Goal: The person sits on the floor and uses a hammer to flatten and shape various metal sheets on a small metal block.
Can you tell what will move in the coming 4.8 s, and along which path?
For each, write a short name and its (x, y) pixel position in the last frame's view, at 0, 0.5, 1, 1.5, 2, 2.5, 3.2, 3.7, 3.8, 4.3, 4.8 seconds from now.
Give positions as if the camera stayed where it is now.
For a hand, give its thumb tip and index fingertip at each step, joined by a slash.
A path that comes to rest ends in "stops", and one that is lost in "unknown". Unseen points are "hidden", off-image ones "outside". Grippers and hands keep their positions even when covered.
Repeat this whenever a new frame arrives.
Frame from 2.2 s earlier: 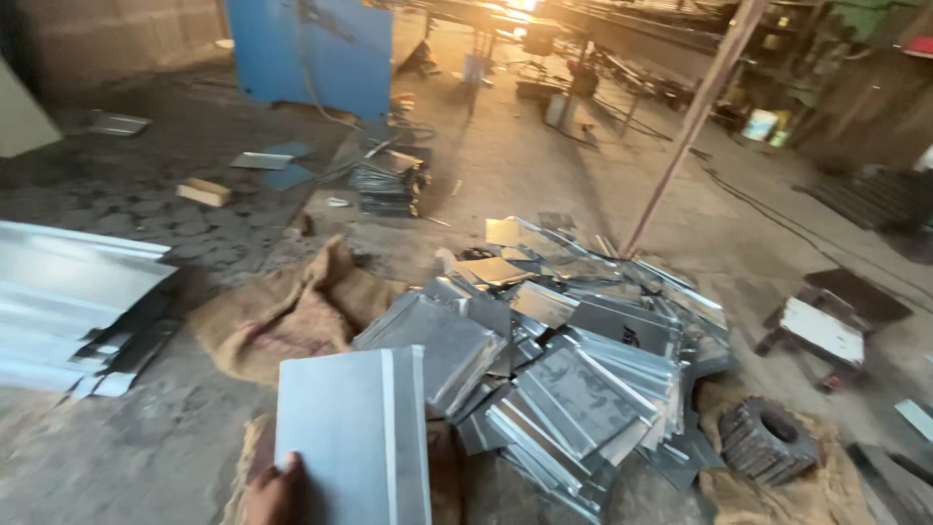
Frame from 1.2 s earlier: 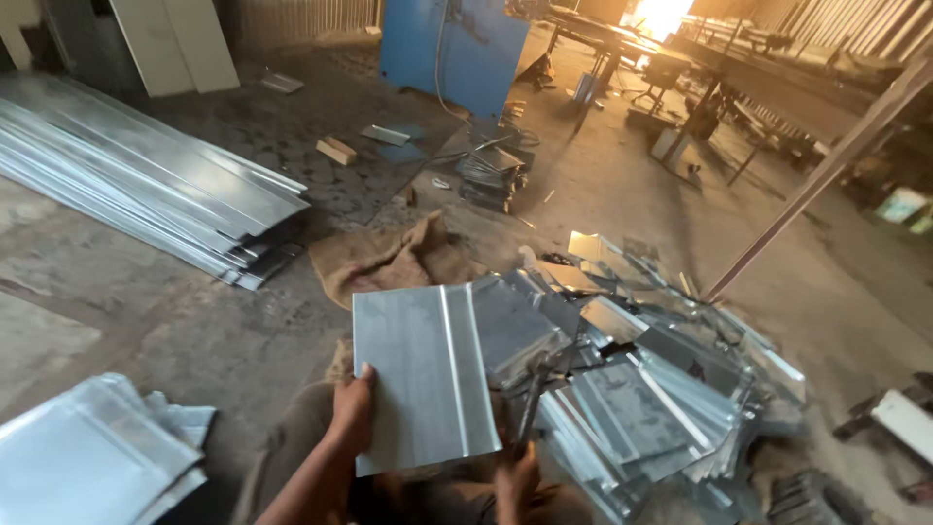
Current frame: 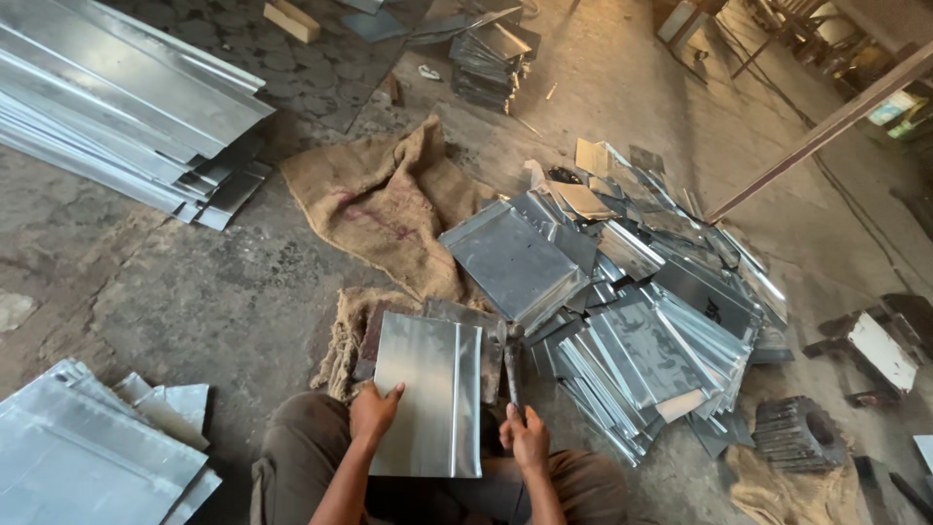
dark metal hammer: (512, 376) (509, 386) (711, 371) (502, 369) (644, 388) (670, 350) (619, 346) (492, 371) (526, 353) (655, 381) (618, 364)
left hand: (403, 384)/(379, 391) (405, 385)/(379, 390) (402, 377)/(374, 388) (393, 377)/(371, 386) (394, 385)/(369, 393) (397, 383)/(373, 391) (393, 382)/(370, 392) (390, 373)/(366, 385) (386, 374)/(361, 384) (390, 370)/(365, 381) (393, 371)/(371, 382)
right hand: (511, 401)/(508, 418) (511, 407)/(505, 428) (668, 412)/(630, 377) (512, 403)/(501, 423) (586, 394)/(558, 383) (637, 391)/(608, 374) (608, 397)/(586, 378) (499, 384)/(500, 381) (526, 383)/(519, 398) (591, 379)/(590, 362) (594, 408)/(566, 385)

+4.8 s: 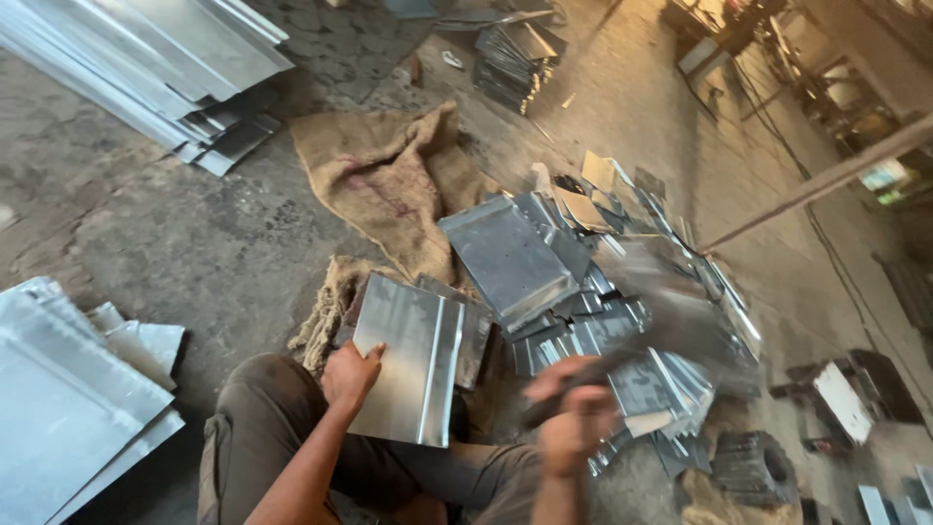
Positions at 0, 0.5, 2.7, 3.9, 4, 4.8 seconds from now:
ridged rectangular metal sheet: (405, 360) (399, 356) (409, 334) (402, 305) (403, 307) (403, 299)
dark metal hammer: (620, 359) (474, 361) (502, 364) (790, 394) (785, 425) (749, 439)
left hand: (382, 343)/(357, 351) (374, 342)/(348, 350) (385, 317)/(359, 328) (383, 289)/(358, 301) (381, 289)/(358, 301) (383, 282)/(361, 296)
right hand: (592, 397)/(564, 374) (470, 375)/(465, 389) (503, 384)/(497, 389) (734, 409)/(691, 383) (737, 438)/(695, 386) (685, 426)/(660, 388)

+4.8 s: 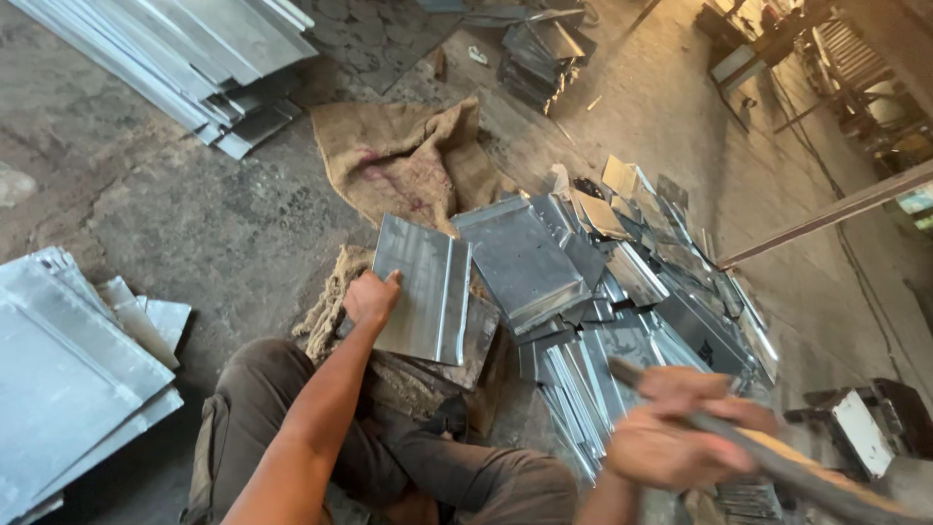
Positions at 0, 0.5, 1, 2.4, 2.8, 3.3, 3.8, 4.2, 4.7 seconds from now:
dark metal hammer: (773, 462) (661, 372) (497, 366) (493, 373) (525, 393) (546, 378) (503, 348) (611, 346) (529, 355)
left hand: (398, 271)/(376, 284) (393, 263)/(368, 274) (390, 262)/(366, 274) (395, 266)/(370, 281) (414, 274)/(379, 255) (436, 296)/(425, 268) stops
right hand: (704, 443)/(679, 402) (629, 402)/(610, 393) (503, 393)/(498, 397) (495, 389)/(486, 406) (515, 418)/(503, 421) (533, 403)/(525, 394) (493, 357)/(497, 352) (573, 377)/(618, 356) (515, 383)/(539, 355)

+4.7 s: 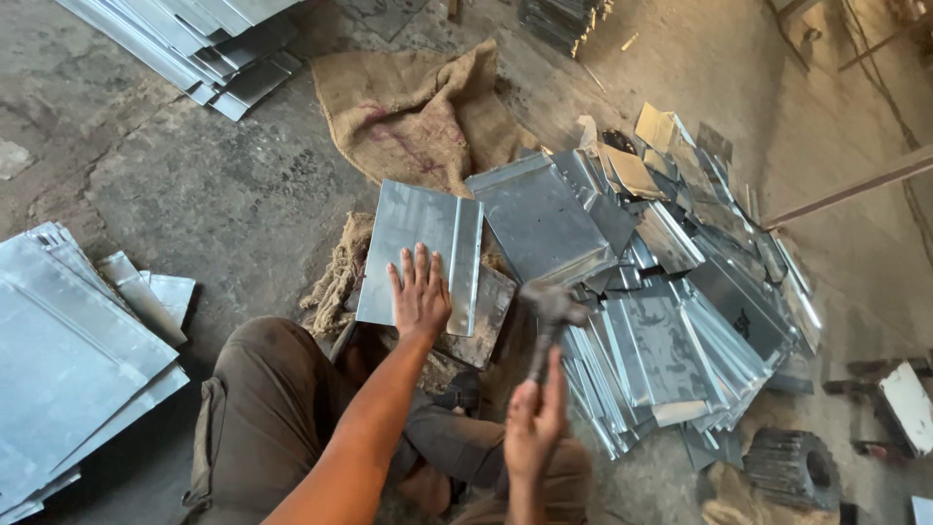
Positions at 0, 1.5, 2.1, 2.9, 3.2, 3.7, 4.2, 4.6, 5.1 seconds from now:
ridged rectangular metal sheet: (421, 258) (419, 259) (422, 271) (421, 275) (418, 270) (419, 271) (420, 281) (420, 311) (420, 352)
dark metal hammer: (541, 354) (486, 361) (693, 386) (574, 348) (523, 344) (483, 351) (489, 365) (489, 374) (537, 381)
left hand: (442, 279)/(433, 252) (442, 283)/(433, 255) (443, 295)/(437, 267) (442, 297)/(434, 268) (441, 295)/(432, 266) (441, 296)/(433, 266) (443, 304)/(436, 273) unknown
right hand: (523, 384)/(551, 355) (488, 379)/(502, 354) (637, 415)/(699, 412) (537, 370)/(559, 352) (515, 372)/(533, 347) (488, 371)/(504, 345) (493, 390)/(508, 363) (491, 395)/(505, 369) (530, 404)/(544, 383)

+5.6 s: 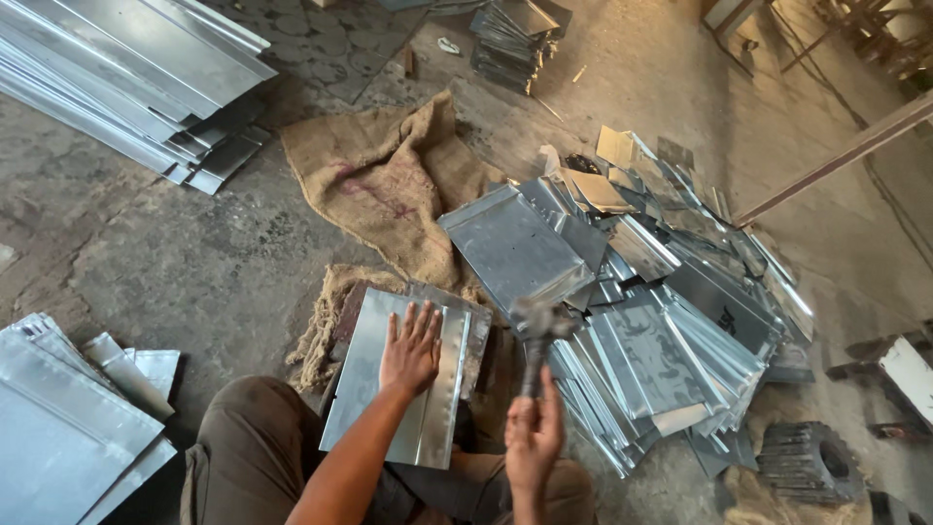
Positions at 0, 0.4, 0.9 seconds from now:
dark metal hammer: (534, 367) (499, 332) (533, 324)
right hand: (524, 400)/(546, 370) (496, 354)/(510, 330) (516, 354)/(533, 331)

